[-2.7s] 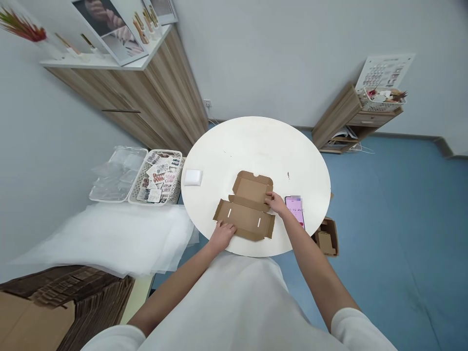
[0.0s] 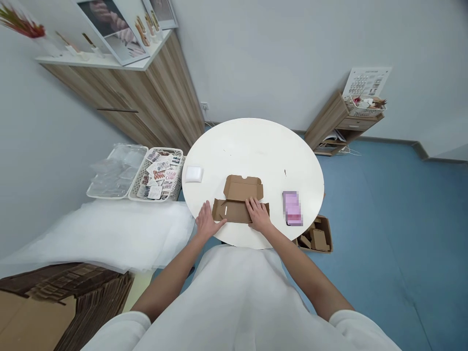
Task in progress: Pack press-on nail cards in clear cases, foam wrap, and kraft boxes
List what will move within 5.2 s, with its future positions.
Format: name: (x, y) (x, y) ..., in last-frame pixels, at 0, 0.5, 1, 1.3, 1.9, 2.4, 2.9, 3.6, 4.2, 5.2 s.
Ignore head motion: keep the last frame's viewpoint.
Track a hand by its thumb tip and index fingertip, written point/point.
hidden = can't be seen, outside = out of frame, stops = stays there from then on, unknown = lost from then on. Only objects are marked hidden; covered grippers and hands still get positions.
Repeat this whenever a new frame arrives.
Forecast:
left hand: (225, 220)/(210, 202) (219, 217)/(220, 211) (224, 213)/(224, 212) (224, 212)/(224, 213) (223, 215)/(222, 217) (226, 216)/(222, 210) (230, 228)/(229, 199) (237, 230)/(233, 199) (242, 230)/(236, 200) (234, 219)/(234, 210)
right hand: (252, 224)/(246, 201) (250, 224)/(244, 202) (249, 224)/(243, 202) (248, 227)/(243, 202) (246, 229)/(242, 202) (248, 228)/(243, 202) (246, 229)/(244, 201) (266, 216)/(268, 209) (260, 214)/(262, 210) (264, 216)/(267, 214)

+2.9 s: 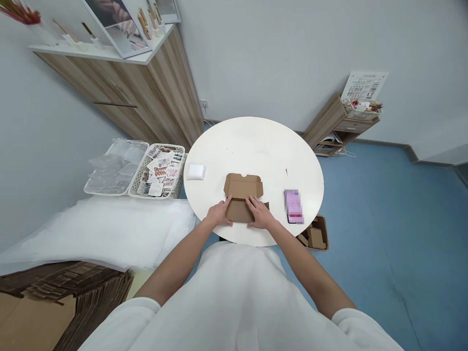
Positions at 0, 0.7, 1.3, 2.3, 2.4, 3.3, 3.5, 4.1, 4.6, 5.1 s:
kraft mailer box: (242, 201) (247, 202) (250, 201) (252, 199) (252, 199) (252, 199) (252, 198) (253, 199) (256, 191) (256, 191)
left hand: (233, 226)/(231, 197) (240, 227)/(235, 197) (245, 227)/(238, 197) (237, 216)/(236, 208) (238, 216)/(237, 208) (238, 218)/(236, 209) (239, 219)/(237, 209) (239, 219)/(237, 209) (242, 209)/(240, 202) (243, 208)/(240, 202)
right hand: (249, 226)/(247, 199) (268, 214)/(270, 207) (263, 212)/(265, 208) (266, 214)/(269, 212) (267, 213)/(269, 212) (265, 213)/(268, 212) (264, 212)/(268, 211) (267, 219)/(268, 209) (269, 210)/(270, 206) (267, 208)/(271, 203)

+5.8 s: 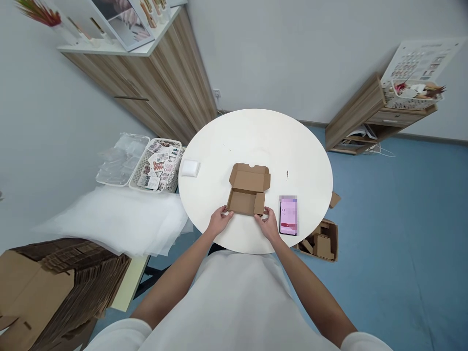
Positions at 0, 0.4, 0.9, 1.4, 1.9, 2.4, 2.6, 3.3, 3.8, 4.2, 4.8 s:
kraft mailer box: (248, 192) (248, 191) (248, 191) (248, 191) (248, 191) (248, 191) (248, 191) (248, 191) (246, 196) (248, 204) (244, 204)
white foam-wrapped case: (190, 169) (190, 169) (190, 169) (190, 168) (195, 172) (239, 184) (249, 197) (244, 206) (242, 207) (239, 217) (238, 217)
left hand: (232, 212)/(228, 207) (229, 214)/(225, 208) (188, 187)/(184, 182) (185, 172)/(185, 166) (190, 178)/(191, 171) (232, 192)/(233, 181) (241, 203)/(243, 192) (237, 215)/(242, 208) (237, 222)/(240, 208) (236, 229)/(238, 214) (232, 224)/(233, 215)
right hand: (257, 215)/(265, 207) (260, 215)/(270, 205) (211, 200)/(212, 192) (195, 173)/(201, 169) (201, 177)/(206, 174) (247, 194)/(253, 188) (257, 205)/(260, 197) (253, 213)/(251, 206) (255, 214)/(257, 206) (259, 222)/(262, 214) (254, 221)/(259, 215)

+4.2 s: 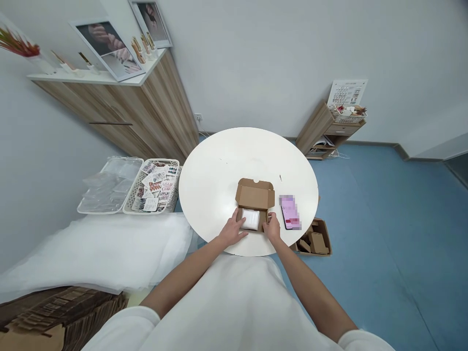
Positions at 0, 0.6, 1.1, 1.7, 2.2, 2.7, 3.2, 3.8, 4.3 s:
kraft mailer box: (254, 208) (251, 209) (251, 206) (250, 206) (251, 216) (251, 214) (250, 216) (249, 220) (249, 222)
left hand: (248, 233)/(246, 219) (243, 229)/(242, 221) (245, 228)/(243, 219) (245, 227)/(242, 218) (237, 224)/(235, 218) (235, 213)/(238, 211) (234, 202)/(235, 212) (236, 218)/(234, 214) (236, 224)/(235, 222)
right hand: (266, 223)/(267, 215) (262, 222)/(265, 217) (265, 210)/(270, 204) (265, 203)/(263, 200) (267, 215)/(264, 207) (267, 214)/(263, 208) (269, 222)/(265, 204) (266, 222)/(268, 212) (265, 226)/(265, 222)

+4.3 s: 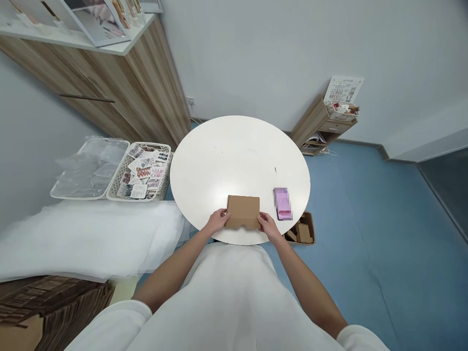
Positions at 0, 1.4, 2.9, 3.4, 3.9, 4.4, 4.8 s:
kraft mailer box: (243, 213) (249, 202) (250, 200) (248, 203) (241, 212) (240, 215) (241, 218)
left hand: (229, 214)/(228, 212) (233, 205)/(235, 200) (239, 203)/(234, 196) (236, 205)/(234, 200) (228, 219)/(224, 210) (226, 220)/(227, 212) (228, 220)/(228, 208)
right hand: (258, 217)/(258, 213) (267, 203)/(263, 196) (265, 199)/(261, 190) (265, 199)/(261, 195) (254, 220)/(255, 214) (253, 226)/(255, 218) (253, 229)/(258, 218)

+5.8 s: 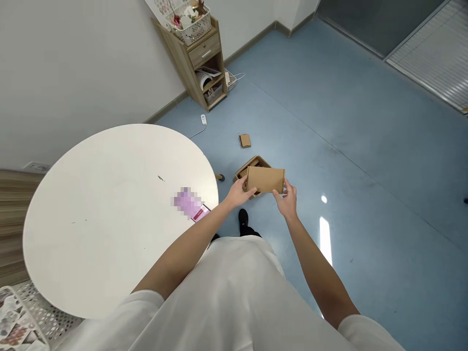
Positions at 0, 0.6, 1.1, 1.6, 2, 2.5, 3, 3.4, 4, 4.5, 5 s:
dark press-on nail card: outside outside outside outside outside outside outside outside outside outside (32, 345)
left hand: (256, 190)/(251, 178) (203, 226)/(202, 217) (117, 326)/(120, 310) outside outside outside outside outside outside outside outside/(39, 345)
right hand: (274, 192)/(285, 180) (237, 204)/(238, 193) (132, 304)/(136, 288) (128, 346)/(129, 330) (88, 350)/(90, 337) outside (42, 348)/(34, 345) (33, 348)/(32, 342) outside outside (31, 349)/(36, 320)

